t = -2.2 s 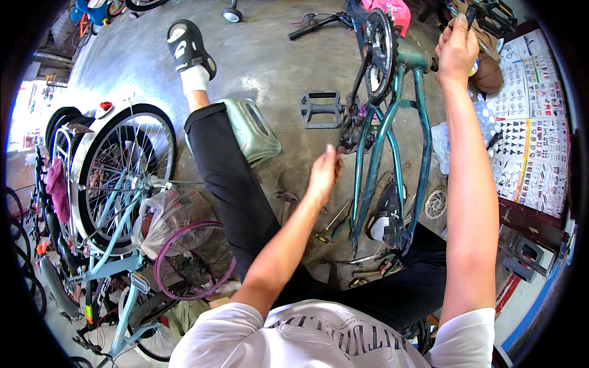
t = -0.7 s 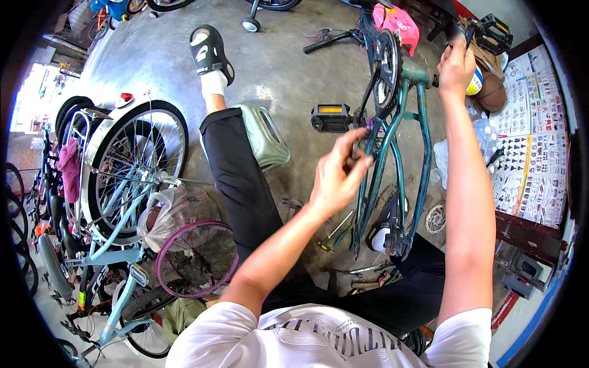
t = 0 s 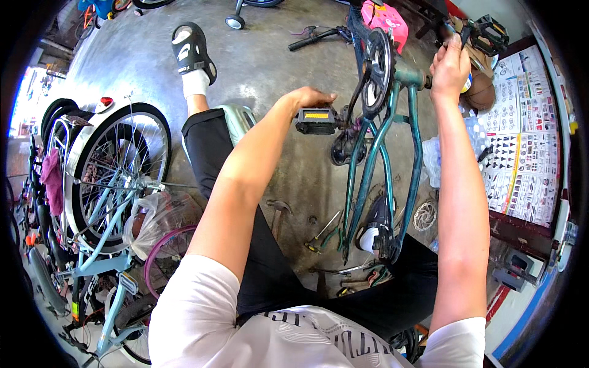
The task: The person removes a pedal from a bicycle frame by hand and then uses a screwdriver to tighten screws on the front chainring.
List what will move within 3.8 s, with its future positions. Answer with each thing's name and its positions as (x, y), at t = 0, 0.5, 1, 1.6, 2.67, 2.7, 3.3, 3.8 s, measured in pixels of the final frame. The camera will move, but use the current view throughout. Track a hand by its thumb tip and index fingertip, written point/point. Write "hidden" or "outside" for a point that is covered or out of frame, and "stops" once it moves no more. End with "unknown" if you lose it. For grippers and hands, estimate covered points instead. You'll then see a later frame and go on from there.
teal bicycle frame with crankset: (390, 124) (390, 124) (388, 124) (390, 130) (388, 125) (390, 126) (396, 138) (396, 138)
black pedal with orange reflector: (317, 121) (317, 121) (317, 121) (322, 165) (310, 170) (310, 171) (305, 222) (469, 332)
small metal wrench: (331, 101) (342, 150) (341, 94) (308, 151) (294, 176) (293, 179) (257, 229) (430, 320)
left hand: (333, 93)/(330, 104) (337, 163)/(339, 155) (350, 79)/(350, 82) (313, 153)/(312, 156) (303, 178)/(298, 185) (303, 179)/(298, 186) (286, 228)/(276, 235) (437, 314)/(437, 307)
right hand: (455, 35)/(441, 45) (455, 36)/(443, 45) (456, 36)/(442, 47) (460, 34)/(448, 40) (455, 26)/(444, 37) (457, 31)/(444, 41) (428, 223)/(439, 199) (450, 330)/(474, 312)

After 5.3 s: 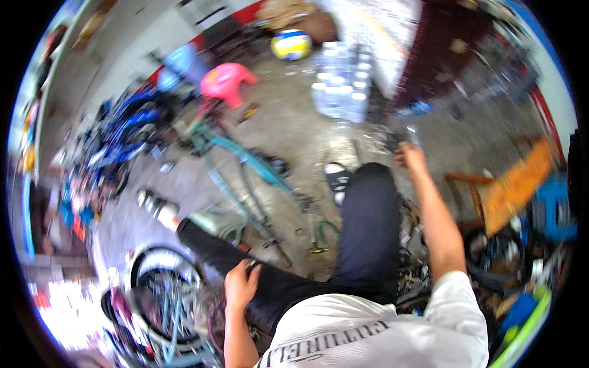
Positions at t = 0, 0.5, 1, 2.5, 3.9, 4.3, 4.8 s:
small metal wrench: (251, 267) (249, 231) (152, 137) (251, 223) (263, 226) stops
left hand: (259, 267)/(254, 264) (250, 232)/(247, 228) (156, 130)/(158, 131) (252, 217)/(257, 224) (264, 220)/(269, 228) stops
right hand: (401, 144)/(398, 148) (262, 116)/(264, 116) (239, 127)/(241, 117) (247, 119)/(254, 101) (305, 44)/(295, 48) stops

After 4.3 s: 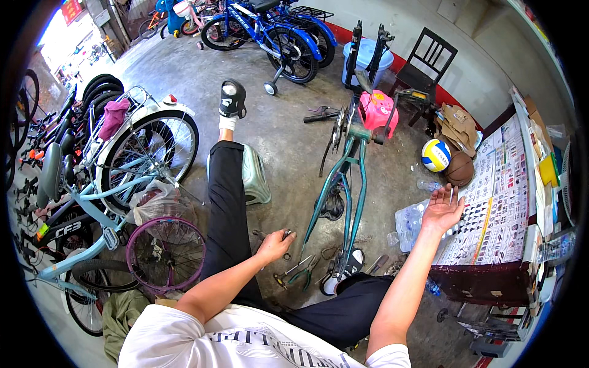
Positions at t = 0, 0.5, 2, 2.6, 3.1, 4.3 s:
right hand: (464, 199)/(456, 187) (462, 196)/(453, 186) (448, 192)/(441, 189) (445, 190)/(438, 187) (441, 186)/(432, 184) (460, 200)/(443, 181)

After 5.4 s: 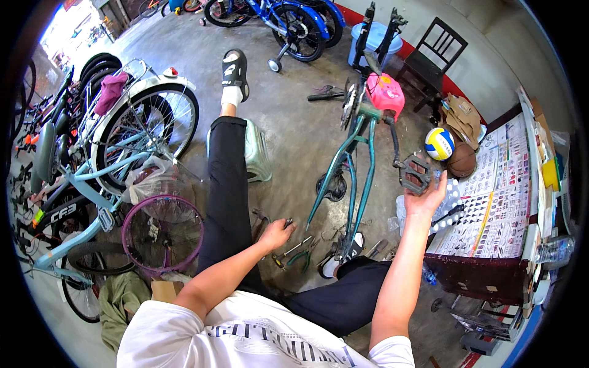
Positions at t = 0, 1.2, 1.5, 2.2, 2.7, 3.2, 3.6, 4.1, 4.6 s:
teal bicycle frame with crankset: (357, 147) (376, 160) (376, 162) (382, 164) (384, 165) (378, 162) stops
small metal wrench: (288, 223) (304, 169) (304, 168) (305, 168) (304, 168) (305, 168) (305, 168) (305, 169) (305, 173)
left hand: (295, 225)/(288, 231) (308, 172)/(303, 177) (309, 170)/(304, 176) (310, 169)/(305, 176) (309, 171)/(304, 177) (309, 171)/(304, 177) (308, 171)/(303, 176) (308, 174)/(305, 177) (309, 176)/(303, 180)
right hand: (446, 172)/(428, 160) (395, 110)/(400, 104) (396, 114)/(399, 100) (403, 118)/(403, 109) (407, 123)/(408, 110) (397, 113)/(398, 110) (394, 106)/(398, 109) (398, 112)/(400, 105) (392, 106)/(396, 107)

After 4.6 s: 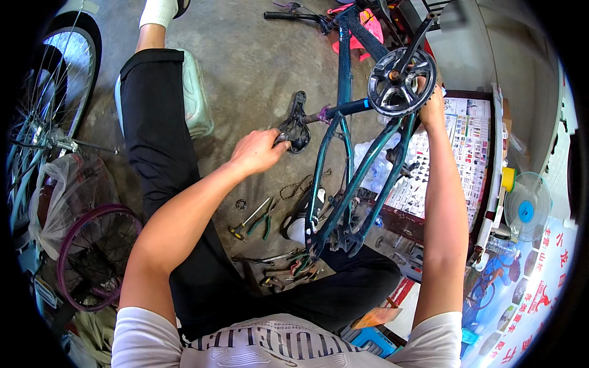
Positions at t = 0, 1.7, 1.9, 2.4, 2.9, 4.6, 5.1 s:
teal bicycle frame with crankset: (373, 131) (363, 138) (373, 127) (351, 117) (343, 114) (342, 108) (343, 102)
small metal wrench: (281, 138) (236, 175) (249, 179) hidden hidden hidden hidden
left hand: (287, 144)/(273, 144) (232, 186)/(224, 187) (259, 197)/(252, 191) (236, 232)/(235, 225) (307, 192)/(292, 179) stops
right hand: (416, 78)/(415, 77) (423, 72)/(418, 71) (404, 70)/(412, 55) (369, 271)/(373, 268) (261, 306)/(265, 303) (244, 309)/(245, 307) (232, 315)/(232, 313)

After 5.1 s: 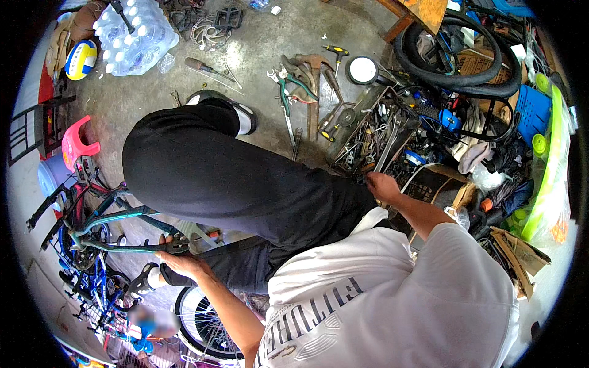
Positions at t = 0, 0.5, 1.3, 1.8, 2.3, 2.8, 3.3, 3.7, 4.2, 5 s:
teal bicycle frame with crankset: (112, 226) (111, 224) (105, 222) (117, 211) (100, 225) stops
yellow and black screwdriver: hidden hidden (382, 191) (355, 81) (90, 280) (57, 225) (61, 220) (63, 219) (71, 211) (71, 185)
left hand: (155, 254)/(161, 236) (154, 254)/(160, 235) (151, 249)/(156, 233) (164, 242)/(170, 226) (132, 278)/(124, 273) (81, 273)/(85, 272) (77, 269)/(77, 256) (77, 269)/(76, 256) (77, 269)/(77, 256) (72, 253)/(76, 242)
right hand: (369, 184)/(369, 179) (367, 208)/(369, 204) (378, 187)/(380, 181) (355, 79)/(351, 72) (103, 283)/(74, 274) (56, 223)/(52, 208) (50, 215)/(52, 199) (50, 211)/(54, 198) (54, 202)/(68, 189) (53, 175)/(60, 167)

